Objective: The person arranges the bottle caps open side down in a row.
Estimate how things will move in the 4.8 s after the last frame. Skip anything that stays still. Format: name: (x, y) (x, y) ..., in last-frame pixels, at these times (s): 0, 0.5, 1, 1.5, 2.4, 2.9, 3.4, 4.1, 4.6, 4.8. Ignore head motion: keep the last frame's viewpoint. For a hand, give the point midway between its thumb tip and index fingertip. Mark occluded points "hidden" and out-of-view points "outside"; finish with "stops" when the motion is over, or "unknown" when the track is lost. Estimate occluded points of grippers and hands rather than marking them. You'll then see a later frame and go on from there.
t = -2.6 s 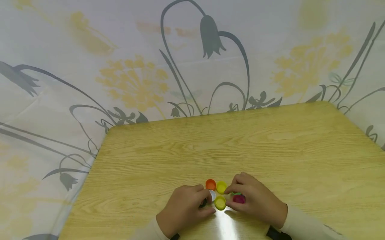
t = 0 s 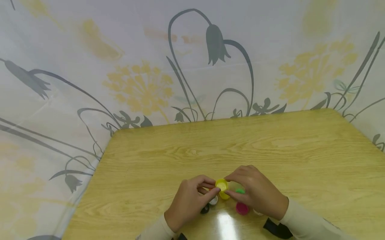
yellow bottle cap: (221, 185) (218, 176) (217, 179) (216, 181) (219, 186) (218, 187) (219, 186) (218, 185) (210, 175) (206, 171)
left hand: (221, 186) (218, 177) (216, 180) (217, 180) (219, 186) (218, 189) (219, 188) (218, 184) (210, 177) (206, 172)
right hand: (226, 187) (223, 177) (222, 179) (220, 180) (220, 183) (219, 185) (219, 185) (218, 184) (211, 175) (208, 172)

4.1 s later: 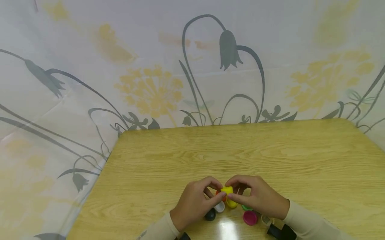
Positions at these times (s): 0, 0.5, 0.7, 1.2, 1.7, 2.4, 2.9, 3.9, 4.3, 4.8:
yellow bottle cap: (227, 191) (219, 181) (214, 176) (203, 170) (199, 172) (200, 175) stops
left hand: (226, 191) (218, 182) (214, 177) (204, 171) (198, 173) (199, 176) (199, 176) (206, 179) (219, 191) (227, 201)
right hand: (227, 190) (220, 181) (216, 177) (206, 171) (201, 173) (203, 175) (204, 175) (220, 178) (228, 189) (230, 198)

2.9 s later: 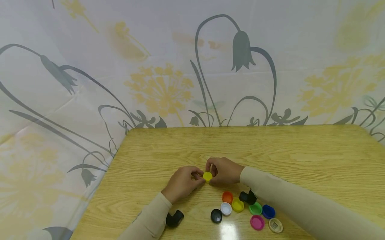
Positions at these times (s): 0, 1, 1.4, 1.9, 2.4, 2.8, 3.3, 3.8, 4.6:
yellow bottle cap: (238, 205) (238, 205) (238, 205) (238, 205) (240, 205) (240, 206) (238, 199) (237, 193) (236, 194)
left hand: (206, 178) (214, 181) (227, 194) (235, 204) (234, 207) (235, 207) (234, 200) (235, 195) (234, 195)
right hand: (211, 177) (228, 181) (236, 192) (238, 201) (238, 205) (238, 206) (236, 200) (236, 194) (235, 195)

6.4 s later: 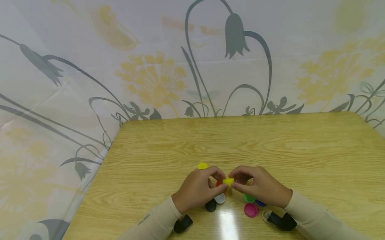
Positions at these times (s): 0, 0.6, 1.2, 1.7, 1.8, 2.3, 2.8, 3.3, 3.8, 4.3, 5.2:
yellow bottle cap: (229, 181) (227, 179) (221, 168) (218, 165) (217, 165) (214, 164) (215, 167) stops
left hand: (228, 183) (227, 179) (222, 169) (218, 164) (218, 164) (215, 165) (214, 169) (214, 169) (214, 169) (213, 169) (212, 184)
right hand: (231, 181) (229, 179) (224, 170) (221, 166) (220, 166) (218, 165) (217, 168) (217, 169) (217, 168) (218, 168) (221, 189)

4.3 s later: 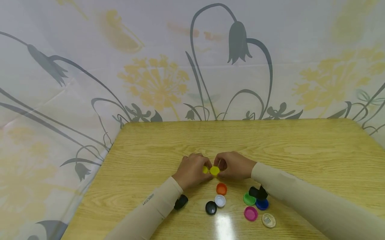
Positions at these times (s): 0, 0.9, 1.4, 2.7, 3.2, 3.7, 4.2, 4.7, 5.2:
black bottle cap: (211, 208) (211, 208) (211, 208) (212, 208) (214, 210) (215, 207) (217, 198) (217, 197) (216, 189)
left hand: (214, 172) (213, 186) (213, 203) (212, 208) (214, 209) (215, 208) (217, 200) (218, 195) (218, 187)
right hand: (218, 171) (222, 192) (219, 205) (218, 209) (218, 209) (219, 208) (219, 200) (219, 198) (218, 190)

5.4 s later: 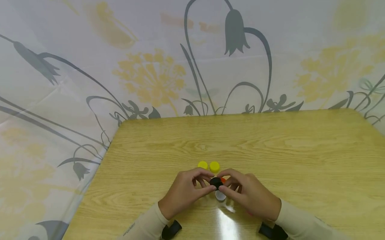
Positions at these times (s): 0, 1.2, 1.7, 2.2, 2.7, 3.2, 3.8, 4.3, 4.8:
black bottle cap: (216, 183) (218, 185) (219, 183) (219, 184) (221, 182) (229, 165) (229, 152) (228, 157) (228, 162)
left hand: (217, 182) (217, 187) (218, 184) (219, 183) (221, 182) (228, 166) (229, 154) (228, 158) (227, 162)
right hand: (219, 182) (221, 185) (219, 184) (219, 183) (222, 182) (229, 166) (231, 155) (231, 160) (231, 164)

